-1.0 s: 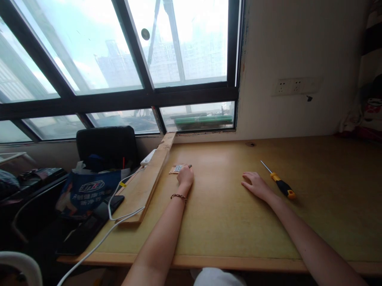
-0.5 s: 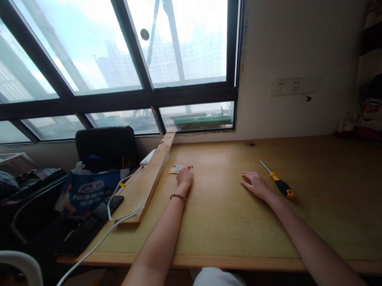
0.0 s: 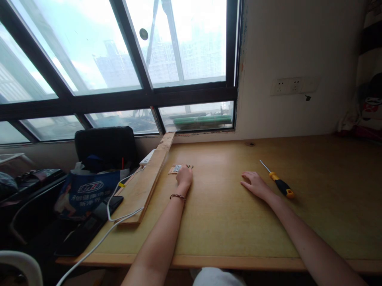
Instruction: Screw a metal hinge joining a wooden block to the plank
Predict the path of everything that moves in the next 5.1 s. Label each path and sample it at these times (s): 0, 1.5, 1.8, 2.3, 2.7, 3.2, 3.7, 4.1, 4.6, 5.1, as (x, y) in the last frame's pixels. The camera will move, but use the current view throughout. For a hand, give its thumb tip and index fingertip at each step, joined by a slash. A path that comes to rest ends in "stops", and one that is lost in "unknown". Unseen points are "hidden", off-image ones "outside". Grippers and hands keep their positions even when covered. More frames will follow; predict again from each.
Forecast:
small metal screw: (192, 167) (213, 167) (236, 178) (258, 173) hidden hidden hidden hidden hidden hidden
left hand: (191, 169)/(188, 167) (214, 169)/(211, 177) (238, 179)/(236, 184) (222, 174)/(222, 174) (186, 167)/(184, 167) (186, 169)/(186, 168) (187, 170)/(187, 169) (187, 171)/(187, 171) stops
right hand: (242, 182)/(241, 177) (239, 175)/(238, 175) (235, 179)/(232, 179) (258, 173)/(257, 175) (260, 174)/(261, 177) stops

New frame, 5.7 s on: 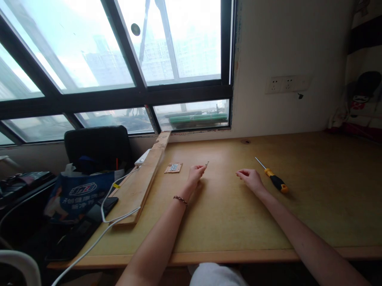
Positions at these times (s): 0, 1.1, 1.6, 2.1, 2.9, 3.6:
small metal screw: (207, 164) (231, 173) (229, 173) (229, 174) (252, 171) (254, 170)
left hand: (207, 167)/(207, 173) (229, 176)/(230, 175) (229, 176)/(228, 175) (229, 177)/(229, 175) (230, 180)/(230, 176) (231, 183)/(231, 178)
right hand: (238, 172)/(237, 174) (230, 174)/(227, 176) (229, 176)/(225, 178) (229, 177)/(227, 177) (253, 172)/(254, 175) (256, 171)/(257, 173)

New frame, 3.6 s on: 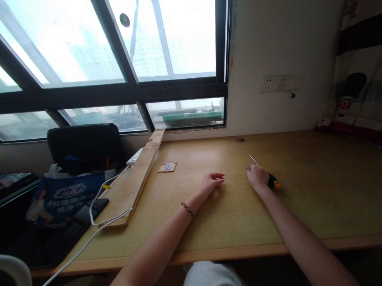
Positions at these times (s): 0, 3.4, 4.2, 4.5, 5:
long wooden plank: (135, 179) (208, 171) (215, 173) stops
left hand: (225, 181)/(225, 177) (198, 174)/(199, 169) (208, 176)/(207, 171) (195, 167)/(194, 165) (174, 170)/(164, 166)
right hand: (250, 168)/(251, 171) (216, 200)/(215, 195) (224, 196)/(223, 191) (230, 167)/(230, 174) (228, 165)/(228, 172)

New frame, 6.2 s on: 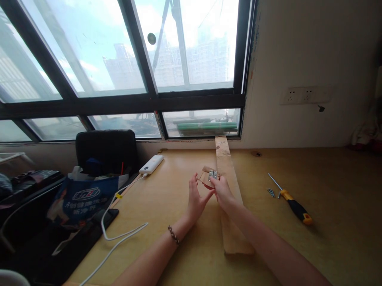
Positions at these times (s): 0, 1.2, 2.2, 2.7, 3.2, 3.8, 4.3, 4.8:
small wooden block: (208, 177) (203, 169) (208, 170) stops
metal hinge: (213, 176) (223, 165) (219, 170) stops
left hand: (211, 189)/(201, 175) (211, 172)/(211, 175) (215, 175)/(215, 179) stops
right hand: (210, 178)/(211, 175) (224, 167)/(224, 166) (219, 170)/(219, 167) (218, 172)/(218, 168) (219, 170)/(216, 169) (219, 171)/(215, 168) (220, 171)/(214, 169) (220, 171)/(220, 162)

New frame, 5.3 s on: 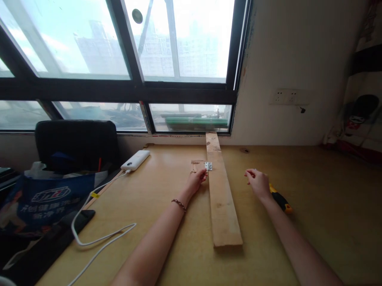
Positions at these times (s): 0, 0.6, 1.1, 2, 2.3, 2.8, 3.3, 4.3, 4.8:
small metal screw: (259, 187) (259, 187) (254, 185) (245, 183) (244, 184) (234, 185) (209, 161) (208, 164) (208, 165)
right hand: (247, 172)/(245, 172) (267, 183)/(266, 183) (261, 185)/(262, 185) (249, 183)/(247, 182) (249, 185)/(247, 186) (238, 186)/(235, 188) (210, 158)/(211, 158) (209, 163)/(209, 163) (209, 163)/(210, 163)

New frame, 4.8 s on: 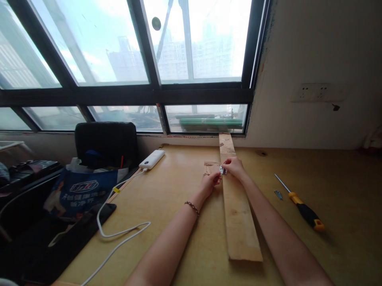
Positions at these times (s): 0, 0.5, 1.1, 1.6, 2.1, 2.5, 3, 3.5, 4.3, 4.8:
right hand: (223, 165)/(223, 165) (220, 164)/(220, 164) (221, 163)/(223, 165) (221, 164)/(221, 165) (220, 163)/(223, 166) (219, 165)/(222, 165) (220, 165)/(221, 166) (248, 164)/(248, 165) (282, 191)/(281, 194) (284, 193)/(281, 193)

